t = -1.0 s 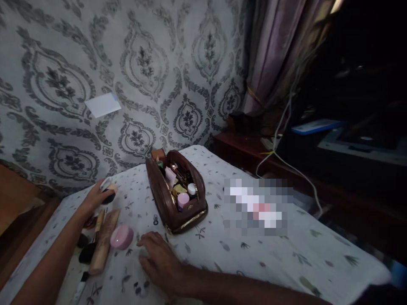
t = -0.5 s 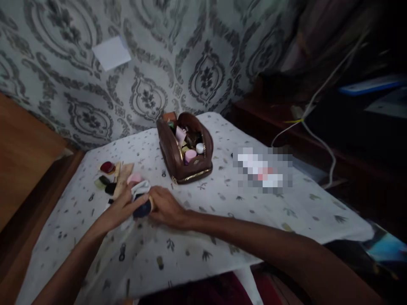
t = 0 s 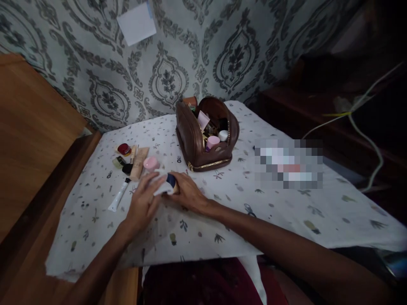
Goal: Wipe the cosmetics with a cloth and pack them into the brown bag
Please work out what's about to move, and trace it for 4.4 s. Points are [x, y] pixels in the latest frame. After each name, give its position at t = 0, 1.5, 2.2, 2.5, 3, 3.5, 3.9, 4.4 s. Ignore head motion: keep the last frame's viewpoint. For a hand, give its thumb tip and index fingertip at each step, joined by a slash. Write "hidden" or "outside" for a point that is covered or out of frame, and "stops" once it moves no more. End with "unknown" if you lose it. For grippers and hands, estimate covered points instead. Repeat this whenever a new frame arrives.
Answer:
peach jar with dark blue lid: [170, 183] [165, 192] [170, 184] [171, 185] [167, 184] [168, 186] [175, 187] [206, 149]
white wiping cloth: [162, 186] [155, 185] [168, 195] [170, 200] [150, 192] [156, 214] [158, 186] hidden
left hand: [159, 189]/[166, 176] [156, 181]/[155, 193] [156, 202]/[166, 183] [159, 206]/[169, 187] [165, 196]/[163, 187] [165, 189]/[169, 196] [164, 189]/[164, 193] unknown
right hand: [166, 194]/[166, 178] [166, 202]/[163, 168] [166, 183]/[162, 179] [169, 180]/[167, 184] [170, 187]/[170, 172] [165, 197]/[164, 174] [168, 202]/[167, 179] [212, 155]/[206, 132]

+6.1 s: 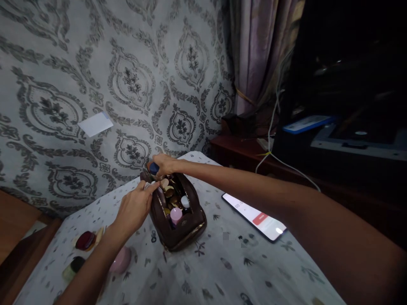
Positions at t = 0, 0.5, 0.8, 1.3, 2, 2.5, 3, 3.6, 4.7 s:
left hand: [147, 194]/[158, 183] [148, 193]/[158, 182] [148, 192]/[158, 182] [148, 193]/[157, 182] [150, 191]/[159, 182] [148, 193]/[158, 182] [148, 192]/[159, 181] [127, 242]/[135, 226] [16, 300]/[34, 280]
right hand: [159, 179]/[155, 168] [163, 179]/[157, 174] [161, 182]/[156, 176] [163, 182]/[158, 176] [160, 180]/[155, 178] [161, 183]/[153, 177] unknown

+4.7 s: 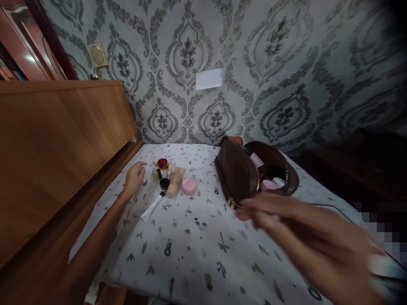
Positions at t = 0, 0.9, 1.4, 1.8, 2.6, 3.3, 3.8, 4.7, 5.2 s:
white wiping cloth: hidden hidden [156, 175] [190, 184] [188, 186] [193, 199] [193, 203] [205, 208] [198, 208]
round pink jar: [189, 186] [188, 187] [189, 189] [191, 188] [194, 190] [203, 200] [203, 207] [209, 214] [205, 210]
left hand: [143, 168]/[147, 165] [159, 177]/[162, 168] [156, 173]/[157, 167] [186, 189]/[190, 179] [194, 194]/[185, 179] [200, 205]/[188, 202] [196, 209]/[195, 197] [207, 216]/[217, 211] [197, 216]/[199, 225]
right hand: [241, 216]/[230, 209] [185, 193]/[189, 183] [185, 196]/[189, 186] [186, 195]/[189, 186] [189, 196]/[189, 186] [198, 206]/[201, 196] [197, 218]/[200, 199] [202, 221]/[205, 189] [197, 224]/[202, 189]

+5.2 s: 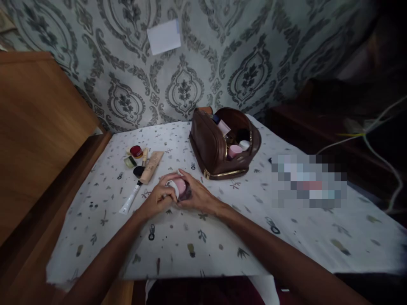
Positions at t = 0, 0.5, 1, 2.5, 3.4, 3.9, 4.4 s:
white wiping cloth: [174, 188] [168, 180] [165, 184] [166, 189] [157, 207] [161, 201] hidden
round pink jar: [182, 188] [178, 188] [179, 186] [175, 188] [170, 196] [170, 193] [176, 186]
left hand: [174, 196]/[176, 204] [164, 189]/[169, 183] [171, 186]/[175, 181] [173, 181]/[176, 177] [166, 176]/[177, 193] [163, 173]/[166, 185] unknown
right hand: [177, 203]/[177, 168] [177, 199]/[175, 173] [175, 196]/[176, 179] [172, 199]/[174, 178] [171, 208]/[167, 182] [171, 208]/[170, 182] [175, 195]/[177, 174]

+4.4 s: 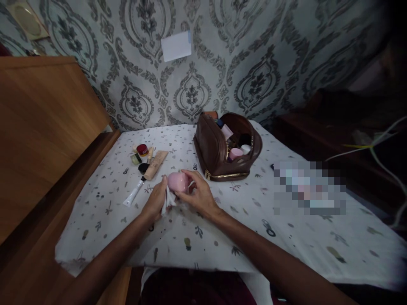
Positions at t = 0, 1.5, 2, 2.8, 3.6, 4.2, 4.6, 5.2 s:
white wiping cloth: hidden [168, 195] [195, 190] [220, 122] hidden hidden hidden hidden
round pink jar: [178, 182] [179, 186] [218, 167] [237, 125] hidden hidden hidden hidden
right hand: [177, 190]/[180, 172] [174, 198]/[176, 177] [213, 183]/[221, 155] [238, 129]/[236, 122] [230, 130]/[225, 126] [226, 128]/[225, 128] [229, 132]/[226, 130] [224, 130]/[224, 129]

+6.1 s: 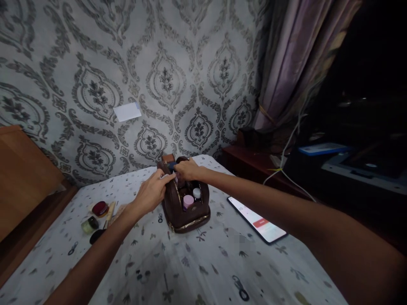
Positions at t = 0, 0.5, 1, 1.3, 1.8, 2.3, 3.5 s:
red and gold jar: [100, 208] [100, 208] [100, 208] [100, 208] [100, 208] hidden [149, 245]
left hand: [161, 185]/[175, 175] [148, 202]/[159, 187] [113, 246]/[123, 232] [79, 243]/[86, 233] [84, 214]/[86, 202] [105, 211]/[103, 202] [123, 239]/[133, 239]
right hand: [179, 176]/[178, 173] [183, 179]/[183, 178] [183, 181]/[184, 183] [179, 186]/[180, 184] [138, 255]/[133, 260] [140, 255]/[135, 259] [131, 273]/[135, 250]

